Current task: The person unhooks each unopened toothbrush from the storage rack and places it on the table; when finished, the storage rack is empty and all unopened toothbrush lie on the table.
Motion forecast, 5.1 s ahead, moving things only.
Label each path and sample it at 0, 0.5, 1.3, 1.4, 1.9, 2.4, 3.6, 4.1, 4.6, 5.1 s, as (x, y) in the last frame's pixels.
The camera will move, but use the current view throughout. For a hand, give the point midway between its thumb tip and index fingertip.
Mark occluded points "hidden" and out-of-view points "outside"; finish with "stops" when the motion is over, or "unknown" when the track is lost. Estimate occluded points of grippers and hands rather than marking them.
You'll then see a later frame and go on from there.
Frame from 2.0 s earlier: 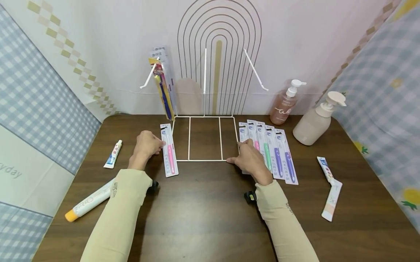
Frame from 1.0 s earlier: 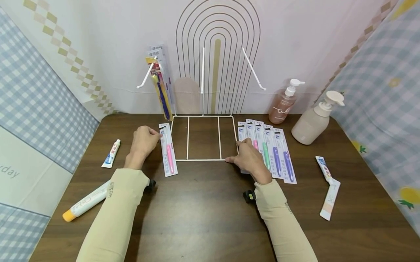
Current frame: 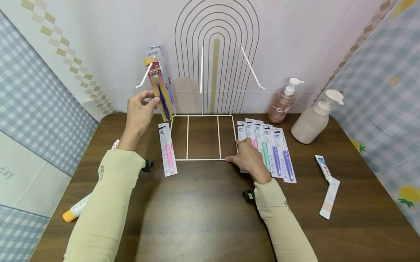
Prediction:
blue toothbrush in yellow pack: (159, 91) (162, 91) (177, 111) (177, 116) (171, 140) (160, 149) (161, 152) stops
purple toothbrush in white pack: (165, 82) (165, 82) (165, 82) (165, 82) (165, 82) (165, 82) (165, 82) (165, 82) (163, 84) (174, 86)
left hand: (161, 97) (163, 97) (176, 114) (176, 118) (170, 139) (159, 148) (158, 152) (157, 107) (161, 94) (171, 97)

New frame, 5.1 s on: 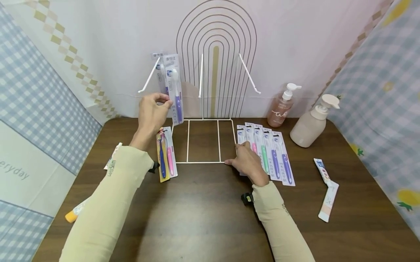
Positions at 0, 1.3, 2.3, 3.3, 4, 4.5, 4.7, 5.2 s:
purple toothbrush in white pack: (175, 90) (152, 153) (154, 156) stops
purple toothbrush in white pack: (161, 80) (161, 80) (161, 80) (161, 80) (166, 85) (169, 83) (171, 84) (168, 105)
left hand: (172, 101) (145, 154) (150, 158) (161, 101) (164, 86) (168, 84) (170, 85) (166, 104)

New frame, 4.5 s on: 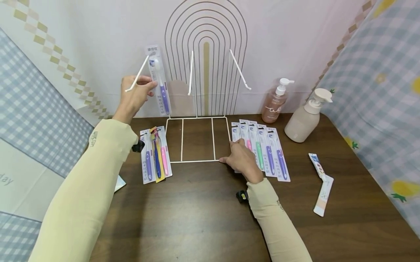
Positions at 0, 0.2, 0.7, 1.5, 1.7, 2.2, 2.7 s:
purple toothbrush in white pack: (159, 82) (161, 83) (160, 105) (139, 143) (137, 147) (138, 156) (140, 157)
left hand: (158, 82) (161, 84) (158, 103) (135, 137) (134, 141) (135, 149) (138, 154)

